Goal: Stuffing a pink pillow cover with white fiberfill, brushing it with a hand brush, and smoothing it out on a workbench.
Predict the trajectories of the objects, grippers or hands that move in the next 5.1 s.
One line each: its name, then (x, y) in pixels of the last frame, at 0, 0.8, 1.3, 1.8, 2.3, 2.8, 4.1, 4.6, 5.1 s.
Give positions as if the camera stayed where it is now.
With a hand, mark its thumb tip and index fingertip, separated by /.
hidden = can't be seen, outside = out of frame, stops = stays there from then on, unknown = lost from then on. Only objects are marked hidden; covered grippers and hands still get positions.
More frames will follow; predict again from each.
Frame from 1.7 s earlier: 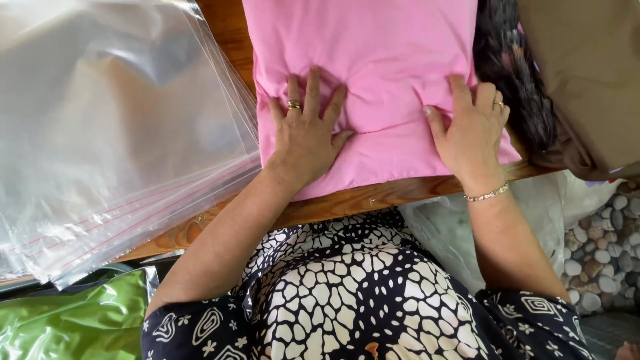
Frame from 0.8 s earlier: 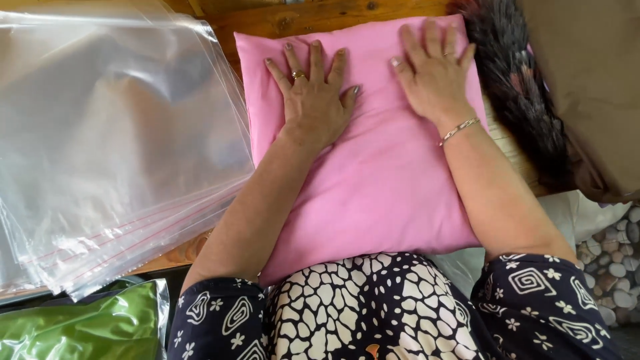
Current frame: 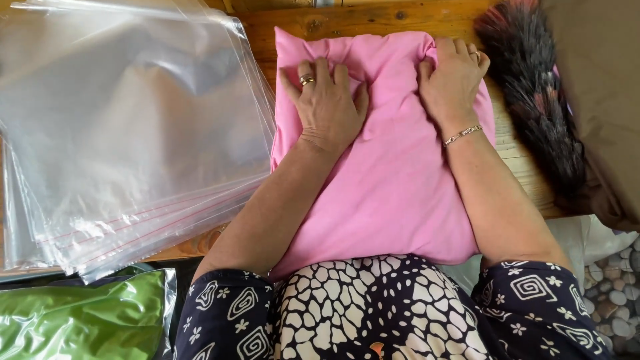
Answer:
pink pillow: (378, 152) (368, 153) (370, 151) (372, 151) (381, 139) (386, 139) (436, 106) (408, 113) (413, 163)
left hand: (356, 86)/(341, 67) (350, 78)/(328, 58) (380, 121)/(364, 81) (380, 99)/(373, 63) (365, 119)/(328, 96) (387, 119)/(379, 84) (350, 100)/(333, 123) (376, 70)/(368, 49) (333, 131)/(337, 125)
right hand: (424, 64)/(431, 44) (389, 81)/(394, 68) (386, 64)/(395, 65) (402, 70)/(408, 45) (457, 30)/(467, 52) (401, 62)/(418, 58) (512, 11)/outside (411, 49)/(436, 19) (437, 87)/(464, 98)

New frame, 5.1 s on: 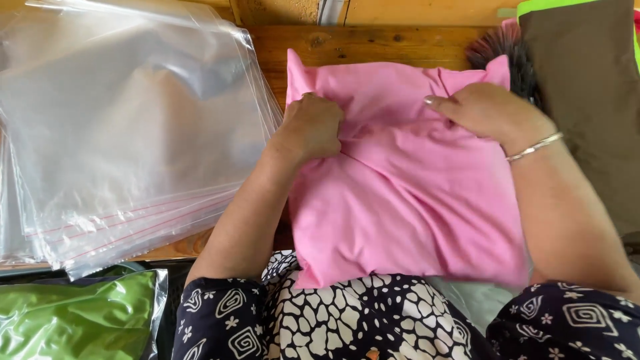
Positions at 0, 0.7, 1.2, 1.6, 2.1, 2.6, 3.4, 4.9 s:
pink pillow: (405, 172) (372, 174) (375, 177) (383, 160) (382, 166) (393, 137) (409, 155) (386, 158)
left hand: (330, 140)/(333, 134) (375, 143)/(381, 107) (386, 150)/(388, 115) (362, 94)/(333, 58) (354, 105)/(343, 96) (337, 73)/(320, 79) (409, 167)/(395, 109) (371, 114)/(354, 93)
right hand: (428, 101)/(452, 113) (357, 163)/(377, 166) (369, 128)/(386, 136) (440, 69)/(456, 47) (434, 57)/(444, 60) (467, 117)/(482, 117) (442, 84)/(453, 102) (457, 70)/(479, 77)

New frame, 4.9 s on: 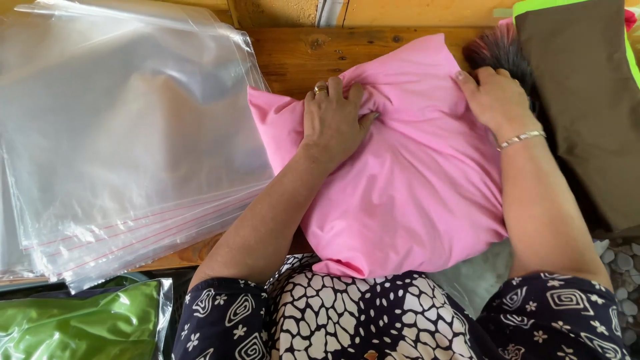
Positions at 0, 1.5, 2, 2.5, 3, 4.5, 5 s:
pink pillow: (390, 158) (387, 138) (399, 143) (401, 155) (398, 165) (424, 142) (375, 141)
left hand: (376, 114)/(357, 93) (423, 165)/(416, 132) (340, 120)/(340, 99) (441, 164)/(434, 104) (407, 175)/(410, 135) (417, 135)/(402, 137) (401, 133)/(387, 90)
right hand: (459, 70)/(480, 77) (415, 111)/(425, 108) (471, 116)/(491, 116) (447, 68)/(470, 52) (396, 158)/(415, 168) (511, 115)/(508, 85) (415, 69)/(431, 74)

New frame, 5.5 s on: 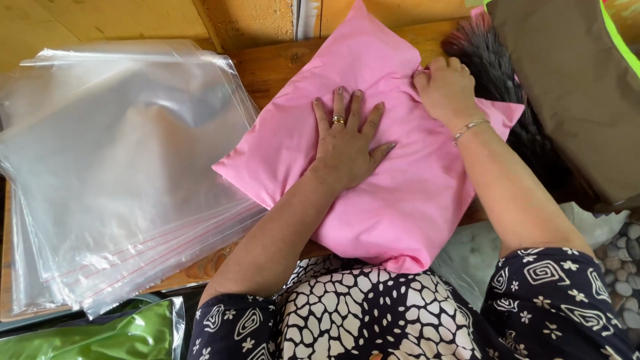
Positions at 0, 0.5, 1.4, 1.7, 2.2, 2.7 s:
pink pillow: (370, 142) (397, 121) (421, 145) (422, 134) (409, 137) (408, 132)
left hand: (392, 142)/(380, 103) (397, 121)/(374, 82) (386, 127)/(366, 96) (389, 135)/(371, 98) (390, 125)/(385, 106) (398, 151)/(390, 104)
right hand: (421, 70)/(430, 69) (478, 65)/(497, 61) (388, 201)/(403, 142) (361, 212)/(357, 180) (386, 190)/(378, 178) (425, 106)/(442, 70)

